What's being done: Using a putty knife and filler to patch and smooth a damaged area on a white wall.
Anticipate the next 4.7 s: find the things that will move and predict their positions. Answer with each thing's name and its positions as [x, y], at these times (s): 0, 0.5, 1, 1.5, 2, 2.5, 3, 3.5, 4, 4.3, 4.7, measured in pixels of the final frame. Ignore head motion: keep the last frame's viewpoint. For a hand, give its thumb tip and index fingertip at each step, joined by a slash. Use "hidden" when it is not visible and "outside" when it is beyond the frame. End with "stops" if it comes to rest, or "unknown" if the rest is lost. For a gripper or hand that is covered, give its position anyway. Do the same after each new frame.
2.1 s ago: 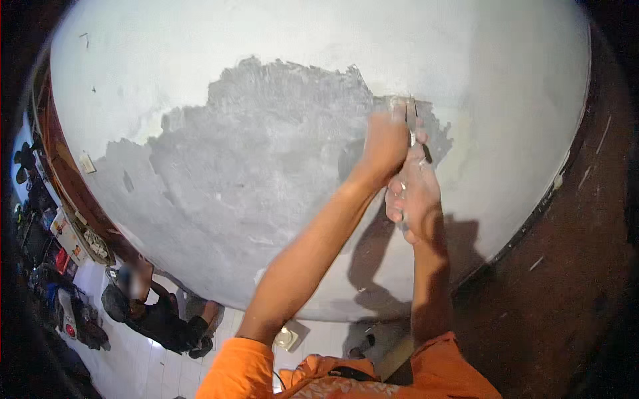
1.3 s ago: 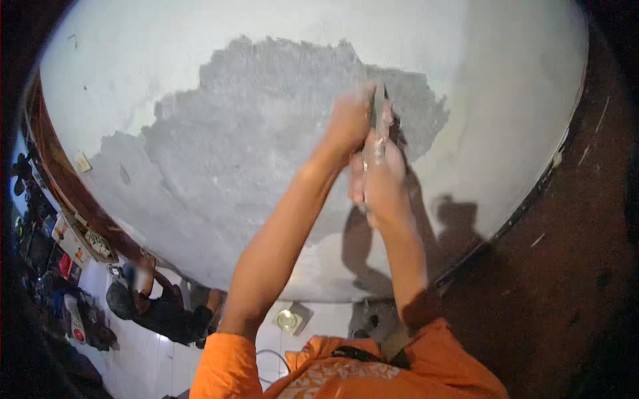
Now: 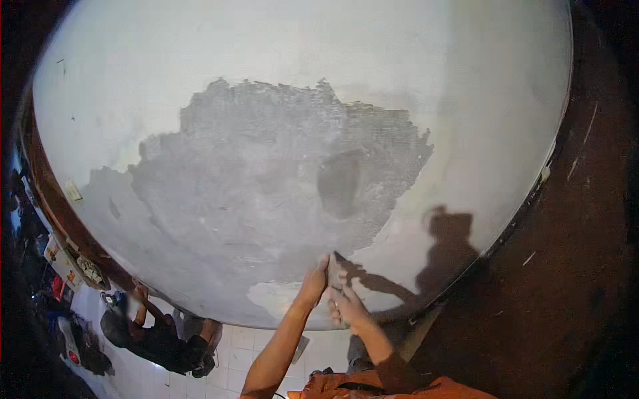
metal putty knife with green handle: [334, 282] [346, 288] [378, 286] [420, 281] [414, 249] [403, 196] [410, 210] [408, 208] [392, 195] [389, 178] [382, 179]
left hand: [318, 260]/[328, 266] [303, 310]/[309, 313] [340, 305]/[345, 305] [363, 375]/[364, 374] [379, 377]/[381, 377] [376, 382]/[380, 382] [390, 375]/[395, 375] [374, 225]/[366, 216] [376, 158]/[373, 181] [358, 173]/[359, 155] [387, 173]/[391, 163]
right hand: [324, 290]/[321, 288] [343, 304]/[348, 302] [375, 299]/[373, 298] [419, 297]/[416, 293] [421, 258]/[410, 259] [404, 202]/[396, 206] [412, 220]/[409, 224] [408, 232]/[405, 193] [396, 213]/[394, 179] [391, 194]/[391, 162] [378, 194]/[376, 178]

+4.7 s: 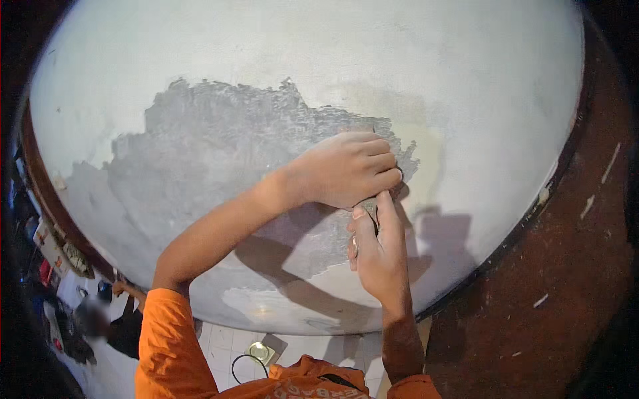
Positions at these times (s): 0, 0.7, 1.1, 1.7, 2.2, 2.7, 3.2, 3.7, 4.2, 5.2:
metal putty knife with green handle: [366, 196] [369, 201] [365, 192] [368, 202] [377, 195] [372, 188] [362, 189] [364, 207] [364, 185] [343, 193]
left hand: [373, 189]/[378, 177] [374, 211]/[384, 179] [359, 216]/[372, 178] [363, 209]/[374, 187] [367, 219]/[381, 193] [368, 191]/[373, 174] [346, 194]/[367, 180] [359, 203]/[372, 182] [357, 200]/[365, 176] [345, 192]/[349, 174]
right hand: [358, 214]/[359, 193] [361, 219]/[372, 199] [355, 216]/[376, 201] [354, 223]/[383, 201] [367, 221]/[381, 216] [365, 205]/[378, 205] [351, 209]/[365, 208] [350, 222]/[366, 221] [355, 210]/[366, 210] [337, 216]/[346, 208]

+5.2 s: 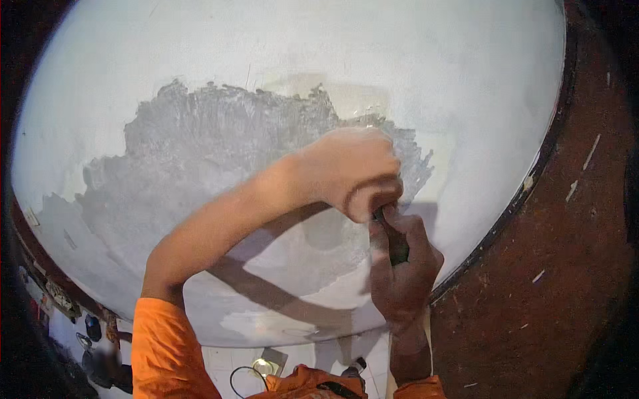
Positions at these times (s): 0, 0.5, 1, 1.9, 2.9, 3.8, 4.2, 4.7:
metal putty knife with green handle: [379, 202] [366, 212] [370, 188] [375, 206] [371, 196] [387, 186] [395, 177] [396, 190]
left hand: [380, 202]/[382, 183] [354, 212]/[359, 186] [360, 197]/[354, 179] [367, 203]/[359, 190] [357, 197]/[355, 176] [368, 187]/[369, 168] [382, 189]/[374, 167] [387, 203]/[383, 182]
right hand: [380, 227]/[386, 218] [364, 229]/[372, 218] [369, 222]/[378, 211] [377, 225]/[385, 215] [367, 227]/[381, 217] [392, 210]/[399, 201] [396, 205]/[403, 200] [402, 212]/[408, 206]

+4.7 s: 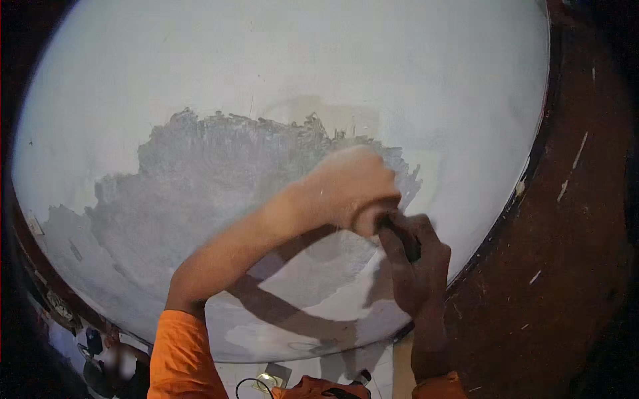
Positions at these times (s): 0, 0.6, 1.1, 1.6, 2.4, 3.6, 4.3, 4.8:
metal putty knife with green handle: [384, 209] [389, 208] [392, 211] [378, 218] [366, 202] [362, 225] [349, 206] [342, 206]
left hand: [377, 221]/[373, 203] [375, 207]/[380, 197] [374, 215]/[376, 201] [369, 217]/[370, 204] [363, 201]/[361, 186] [354, 218]/[356, 201] [346, 207]/[347, 187] [338, 218]/[340, 199]
right hand: [390, 229]/[395, 223] [391, 224]/[398, 222] [391, 233]/[402, 223] [372, 252]/[386, 228] [381, 226]/[373, 224] [373, 242]/[369, 240] [365, 221]/[361, 224] [353, 237]/[348, 238]

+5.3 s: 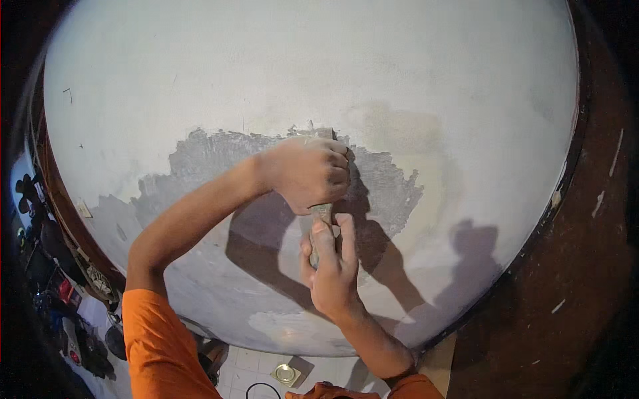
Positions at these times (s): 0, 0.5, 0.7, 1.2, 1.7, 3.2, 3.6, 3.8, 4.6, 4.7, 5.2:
metal putty knife with green handle: [321, 199] [320, 209] [323, 205] [351, 228] [355, 205] [404, 227] [399, 242] [395, 212] [398, 218] [397, 235] [384, 223]
left hand: [319, 209]/[326, 191] [321, 211]/[322, 194] [323, 214]/[326, 198] [342, 223]/[360, 207] [347, 213]/[362, 196] [397, 235]/[399, 222] [389, 236]/[394, 223] [386, 217]/[395, 201] [389, 224]/[400, 209] [383, 235]/[393, 221] [379, 230]/[389, 214]
right hand: [309, 233]/[314, 229] [318, 226]/[317, 230] [325, 227]/[323, 230] [356, 240]/[354, 247] [354, 233]/[356, 231] [399, 256]/[407, 254] [396, 255]/[403, 253] [394, 239]/[405, 233] [400, 245]/[411, 240] [399, 256]/[411, 251] [384, 249]/[393, 243]

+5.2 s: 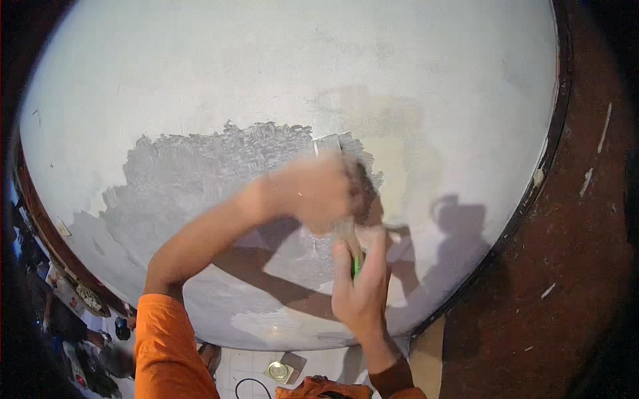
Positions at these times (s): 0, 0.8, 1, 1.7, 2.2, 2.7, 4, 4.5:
metal putty knife with green handle: [342, 215] [343, 189] [348, 220] [340, 212] [339, 217] [345, 191] [335, 221] [336, 197]
left hand: [340, 223]/[350, 204] [347, 199]/[358, 185] [343, 213]/[347, 201] [330, 213]/[332, 198] [329, 212]/[329, 198] [336, 196]/[335, 182] [330, 222]/[334, 201] [327, 206]/[331, 187]
right hand: [341, 245]/[353, 237] [345, 223]/[359, 215] [348, 244]/[359, 233] [341, 244]/[350, 238] [340, 240]/[351, 231] [345, 219]/[359, 212] [336, 239]/[350, 230] [338, 224]/[351, 214]

